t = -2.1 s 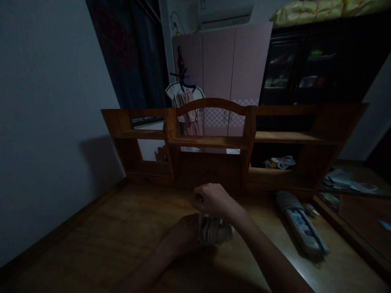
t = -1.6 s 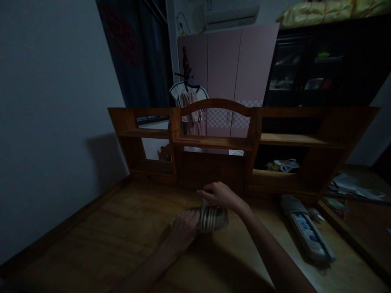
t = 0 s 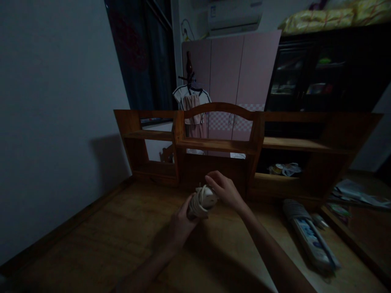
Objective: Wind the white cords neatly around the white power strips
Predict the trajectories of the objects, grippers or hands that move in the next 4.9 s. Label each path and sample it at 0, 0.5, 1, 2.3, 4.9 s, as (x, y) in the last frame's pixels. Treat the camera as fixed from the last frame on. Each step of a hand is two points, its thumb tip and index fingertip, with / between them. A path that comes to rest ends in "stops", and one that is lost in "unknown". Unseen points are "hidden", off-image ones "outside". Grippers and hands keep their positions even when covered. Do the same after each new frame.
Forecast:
cream-white power strip with coiled cord: (199, 207) (191, 202) (195, 208) (195, 208) (187, 239)
right hand: (208, 178)/(207, 179) (194, 210)/(193, 178) (200, 218)/(196, 187) (201, 221)/(198, 195) (210, 243)/(189, 197)

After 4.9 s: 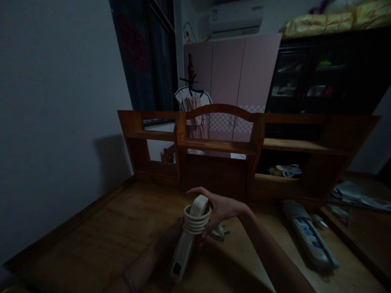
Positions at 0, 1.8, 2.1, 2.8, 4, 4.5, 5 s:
cream-white power strip with coiled cord: (189, 236) (196, 220) (198, 219) (212, 210) (258, 229) (256, 221) (259, 222)
right hand: (211, 240)/(191, 195) (208, 227)/(197, 195) (209, 226)/(199, 195) (225, 229)/(215, 196) (258, 208)/(261, 210) (260, 204)/(270, 208) (264, 208)/(267, 205)

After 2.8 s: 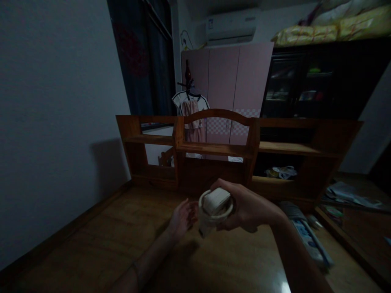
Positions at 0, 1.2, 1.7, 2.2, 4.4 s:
cream-white power strip with coiled cord: (211, 212) (257, 231) (254, 223) (257, 224) (259, 221)
left hand: (190, 201)/(197, 203) (194, 205)/(201, 207) (195, 206)/(202, 208) (195, 205)/(202, 208) (197, 209)/(188, 221)
right hand: (224, 231)/(214, 199) (255, 210)/(259, 212) (258, 206)/(267, 210) (262, 210)/(264, 207) unknown

